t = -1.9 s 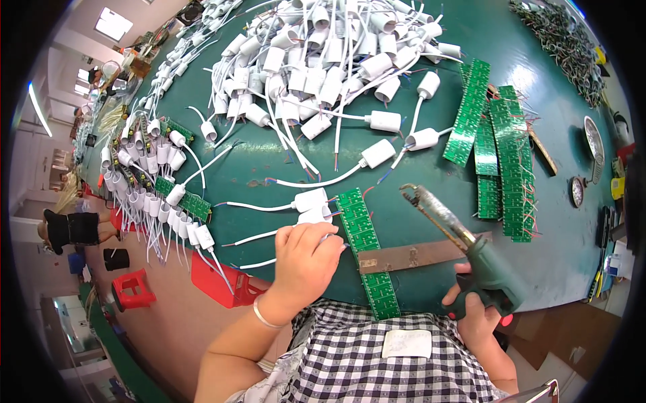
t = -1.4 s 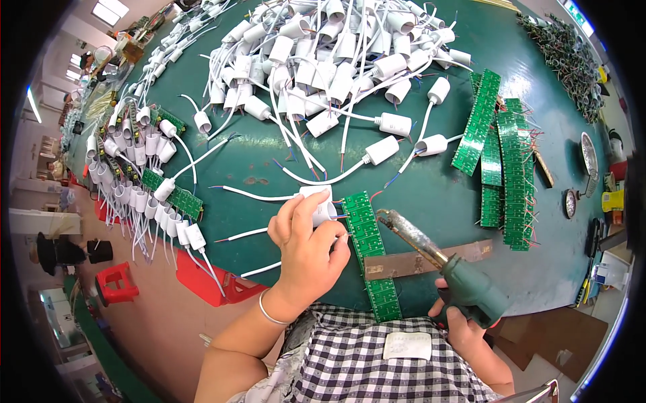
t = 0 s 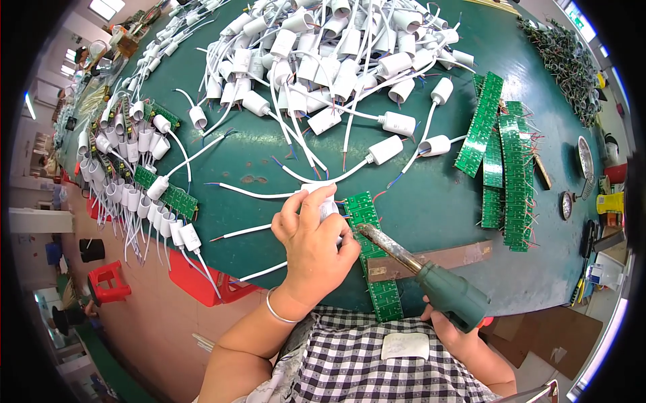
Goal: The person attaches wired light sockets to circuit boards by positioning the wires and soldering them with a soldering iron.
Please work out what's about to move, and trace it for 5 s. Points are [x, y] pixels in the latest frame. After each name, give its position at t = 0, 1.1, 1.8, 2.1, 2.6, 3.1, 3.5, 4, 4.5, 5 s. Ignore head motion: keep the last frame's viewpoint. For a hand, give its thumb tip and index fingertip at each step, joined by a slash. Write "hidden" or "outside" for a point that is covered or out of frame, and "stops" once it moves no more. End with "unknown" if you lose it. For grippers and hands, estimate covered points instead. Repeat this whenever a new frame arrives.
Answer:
green soldering gun: [444, 288] [518, 265] [534, 245] [531, 244] [526, 243] [477, 297] [470, 294] [478, 294] [468, 300] [460, 305]
brown metal bar: [430, 262] [430, 262] [432, 215] [419, 218] stops
white wired light socket: hidden hidden hidden hidden hidden [337, 234] [327, 240] [344, 210] stops
white wired light socket: [386, 149] [386, 149] [386, 149] hidden hidden hidden hidden hidden [337, 261] [338, 256]
left hand: [343, 235]/[339, 237] [351, 233]/[344, 224] [387, 202]/[381, 183] [413, 133]/[400, 114] [406, 269]/[400, 265] [346, 253]/[351, 247] [340, 283]/[340, 278] [333, 231]/[331, 226] [343, 255]/[343, 247] [346, 246]/[345, 243]
right hand: [426, 317]/[425, 302] [497, 290]/[496, 265] [509, 325]/[514, 303] [510, 250]/[508, 238] [513, 255]/[509, 234] [454, 322]/[457, 288] [451, 320]/[453, 287] [459, 320]/[464, 284] [448, 325]/[454, 291] [439, 324]/[436, 308]

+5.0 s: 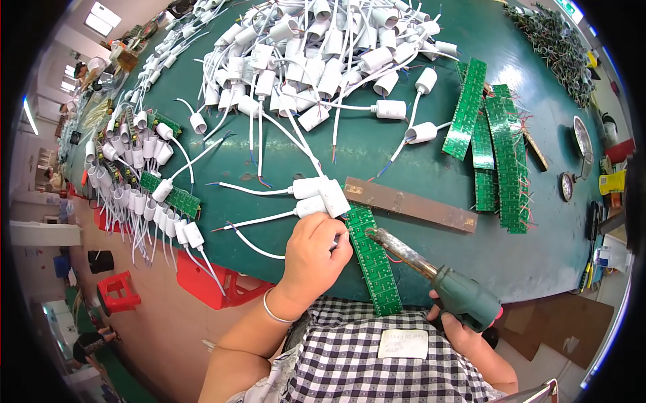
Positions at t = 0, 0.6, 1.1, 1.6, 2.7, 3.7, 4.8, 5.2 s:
green soldering gun: [460, 292] [446, 291] [455, 289] [444, 289] [475, 286] [530, 275] [458, 282] [448, 284]
white wired light socket: [391, 110] [391, 110] [391, 110] [391, 110] [391, 110] [393, 77] [261, 231] [261, 231]
left hand: [342, 236]/[340, 233] [346, 240]/[342, 237] [346, 240]/[342, 238] [344, 240]/[342, 240] [343, 238]/[340, 239] [387, 103]/[405, 92] [344, 238]/[342, 232] [343, 239]/[340, 235]
right hand: [440, 313]/[436, 296] [426, 318]/[426, 301] [431, 311]/[429, 300] [423, 317]/[424, 300] [449, 309]/[446, 279] [512, 293]/[519, 263] [442, 306]/[440, 277] [427, 312]/[429, 295]

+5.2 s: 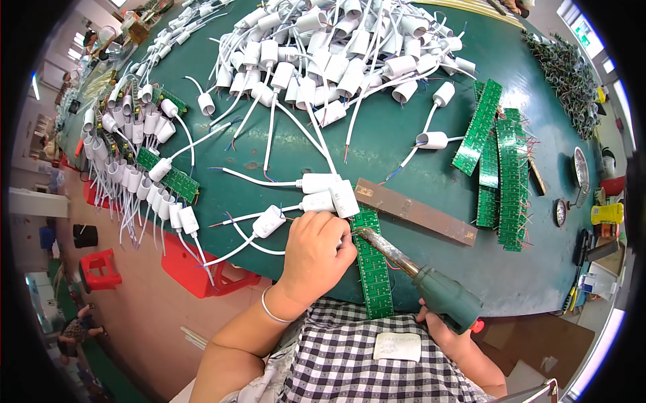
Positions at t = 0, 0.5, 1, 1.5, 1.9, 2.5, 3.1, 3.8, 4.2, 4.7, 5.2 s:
green soldering gun: [441, 293] [458, 292] [461, 292] [448, 294] [439, 292] [523, 282] [577, 262] [565, 269] [556, 266] [558, 263] [547, 268]
green circuit board strip: [372, 261] [372, 261] [372, 261] [372, 261] [372, 261] [372, 261] [372, 261] [372, 261] [389, 260] [387, 266] [387, 266]
white wired light socket: [338, 244] [338, 243] [339, 243] [337, 243] [338, 243] [322, 237] [315, 232] [333, 246] [354, 226] [364, 219] [373, 212]
white wired light socket: [268, 222] [268, 222] [268, 222] [268, 222] [268, 222] [268, 222] [268, 222] [268, 222] [291, 160] [324, 143] hidden
right hand: [419, 319]/[422, 303] [436, 313]/[437, 284] [438, 317]/[438, 285] [429, 313]/[428, 296] [417, 318]/[420, 303] [497, 296]/[514, 269] [565, 264]/[566, 259] [548, 281]/[556, 262] [540, 278]/[547, 260] [540, 276]/[546, 255] [532, 288]/[536, 262]

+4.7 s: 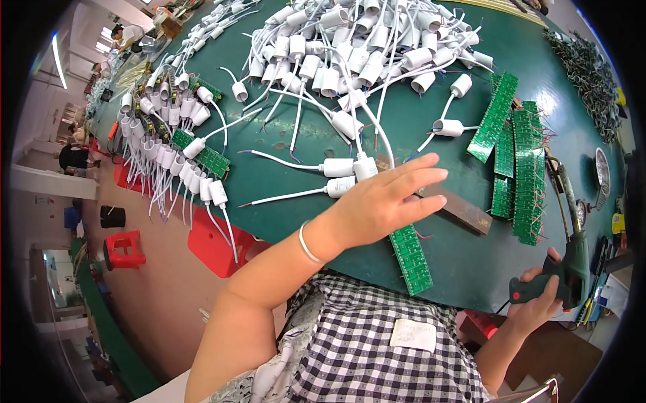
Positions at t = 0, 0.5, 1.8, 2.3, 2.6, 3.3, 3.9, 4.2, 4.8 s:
green soldering gun: [573, 264] [562, 267] [476, 295] [458, 306] [456, 304] [453, 307] [496, 254] [437, 197] [437, 215]
white wired light socket: [346, 125] hidden [357, 230] [362, 229] [363, 229] [363, 228] [364, 228] [364, 230] [360, 232]
left hand: [417, 209]/[437, 202] [353, 138]/[367, 121] [367, 230]/[366, 223] stops
right hand: [554, 276]/[562, 255] [545, 286]/[552, 261] [453, 318]/[455, 285] [433, 314]/[436, 299] [432, 313]/[435, 299] [429, 313]/[435, 302] [463, 287]/[459, 239] [410, 240]/[422, 180] [409, 256]/[435, 185]

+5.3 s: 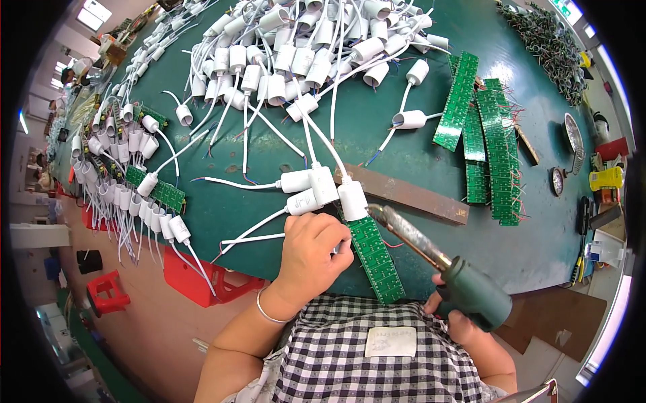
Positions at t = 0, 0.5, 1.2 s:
green soldering gun: [470, 287] [445, 302] [445, 305]
right hand: [449, 309]/[441, 282] [421, 312]/[423, 304] [423, 313]/[422, 305]

